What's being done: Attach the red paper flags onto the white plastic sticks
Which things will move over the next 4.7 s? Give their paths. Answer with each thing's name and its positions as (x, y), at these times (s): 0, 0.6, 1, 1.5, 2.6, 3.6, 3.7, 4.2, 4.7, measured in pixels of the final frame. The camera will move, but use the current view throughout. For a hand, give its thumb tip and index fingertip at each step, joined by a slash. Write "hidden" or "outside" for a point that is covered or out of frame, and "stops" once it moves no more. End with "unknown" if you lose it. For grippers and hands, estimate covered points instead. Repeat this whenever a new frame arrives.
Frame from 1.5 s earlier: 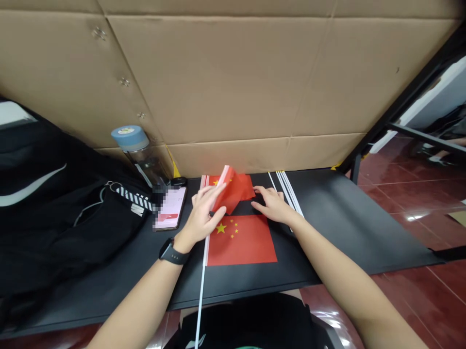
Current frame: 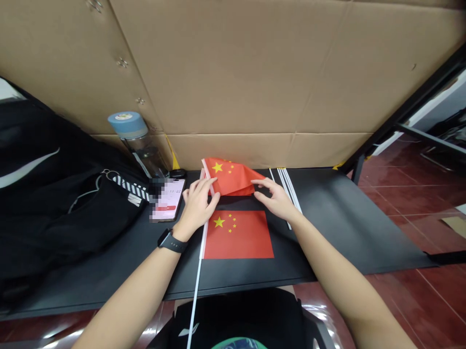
left hand: (217, 193)/(216, 180) (218, 202)/(213, 181) (216, 200)/(213, 181) (215, 201)/(210, 186) (217, 200)/(211, 186) (219, 211)/(220, 197) (219, 211)/(220, 197) (219, 211)/(220, 197) (205, 205)/(204, 210)
right hand: (255, 193)/(250, 184) (250, 206)/(246, 204) (246, 211)/(242, 197) (245, 205)/(244, 194) (240, 203)/(240, 190) (239, 208)/(241, 192) (239, 208)/(241, 193) unknown

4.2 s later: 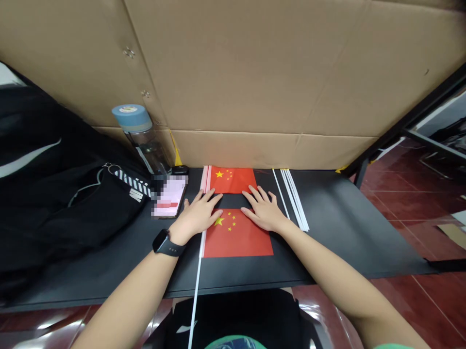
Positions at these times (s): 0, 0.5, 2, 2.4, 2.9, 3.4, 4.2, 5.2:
red paper flag: (237, 233) (237, 233) (244, 232) (245, 229) (246, 226) (245, 229) (248, 229) (243, 232)
white plastic stick: (198, 272) (199, 270) (217, 255) (221, 244) (225, 244) (216, 228) (224, 219) (186, 154)
left hand: (221, 210)/(223, 196) (207, 203)/(206, 208) (207, 195)/(203, 199) (207, 185)/(206, 190) (227, 209)/(232, 211) (220, 197)/(224, 194) (223, 207)/(228, 210) (197, 178)/(193, 159)

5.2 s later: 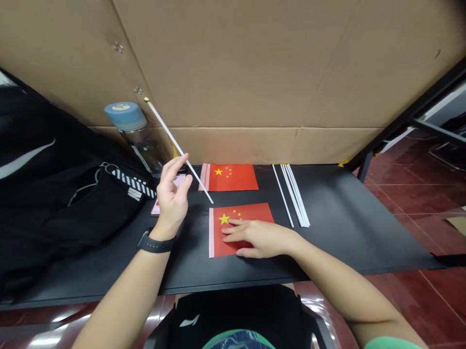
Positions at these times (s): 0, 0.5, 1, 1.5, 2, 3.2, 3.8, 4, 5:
white plastic stick: (179, 151) (229, 199) (261, 202) (288, 195) (290, 196) hidden hidden hidden hidden
left hand: (192, 175)/(188, 156) (225, 197)/(234, 188) (247, 224)/(255, 213) (244, 227)/(251, 224) (244, 229)/(251, 225) (241, 223)/(246, 223) (238, 224)/(243, 223) stops
right hand: (239, 256)/(222, 246) (246, 206)/(236, 199) (257, 187)/(254, 186) (276, 185)/(274, 183) (277, 184)/(276, 182) (274, 181)/(281, 171) stops

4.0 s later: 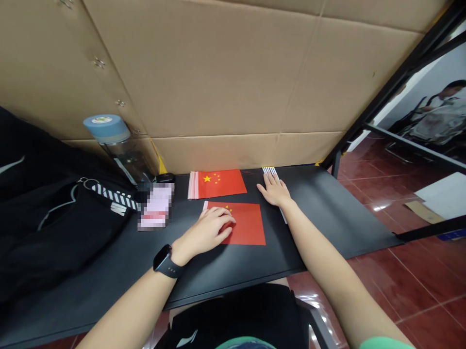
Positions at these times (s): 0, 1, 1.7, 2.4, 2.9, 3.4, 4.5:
red paper flag: (234, 223) (234, 223) (234, 223) (232, 223) (238, 202) (236, 202) (224, 185)
left hand: (230, 227)/(236, 226) (230, 230)/(236, 228) (228, 230)/(235, 228) (203, 213)/(201, 218) (205, 198)/(208, 197) (214, 209)/(212, 196) (211, 208)/(206, 192)
right hand: (258, 184)/(265, 174) (259, 183)/(268, 173) (260, 184)/(265, 174) (248, 212)/(239, 207) (236, 212)/(229, 197) (234, 216)/(235, 197) (226, 214)/(230, 193)

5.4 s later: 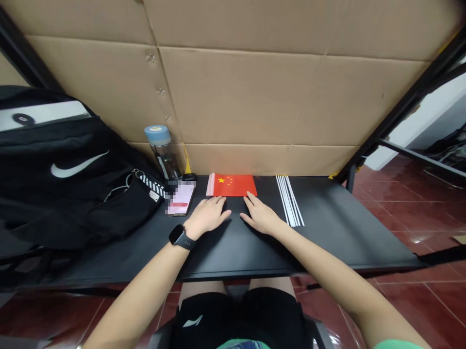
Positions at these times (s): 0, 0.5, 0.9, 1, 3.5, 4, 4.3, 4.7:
left hand: (229, 210)/(227, 198) (224, 248)/(224, 228) (223, 254)/(224, 234) (223, 254)/(224, 234) unknown
right hand: (241, 213)/(244, 196) (249, 249)/(254, 224) (249, 254)/(255, 229) (250, 254)/(255, 228) (251, 253)/(253, 230) (252, 254)/(252, 231) (252, 255)/(252, 231) (252, 251)/(251, 229)

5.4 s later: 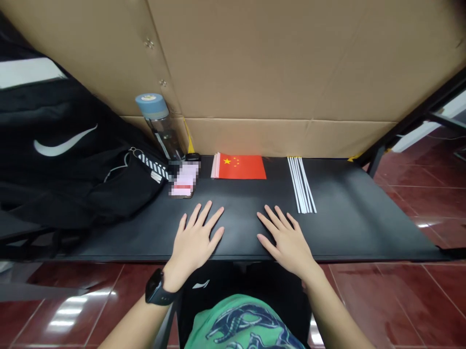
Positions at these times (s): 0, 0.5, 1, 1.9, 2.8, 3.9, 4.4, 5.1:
red paper flag: (240, 167) (240, 167) (240, 167) (240, 167) (240, 167) (243, 180) (245, 183) (236, 193)
white plastic stick: hidden hidden hidden (292, 187) (285, 191) (286, 170) (282, 170) (277, 187)
left hand: (221, 229)/(223, 209) (201, 236)/(207, 217) (235, 197)/(237, 188) (226, 179)/(224, 169) (227, 180)/(227, 170) (229, 174)/(231, 172) (231, 176)/(235, 172) (225, 178)/(228, 172)
right hand: (260, 236)/(257, 214) (260, 235)/(257, 214) (272, 200)/(265, 193) (288, 169)/(292, 173) (279, 176)/(282, 181) (281, 163)/(280, 160) (289, 157)/(289, 157) (277, 169)/(279, 157)

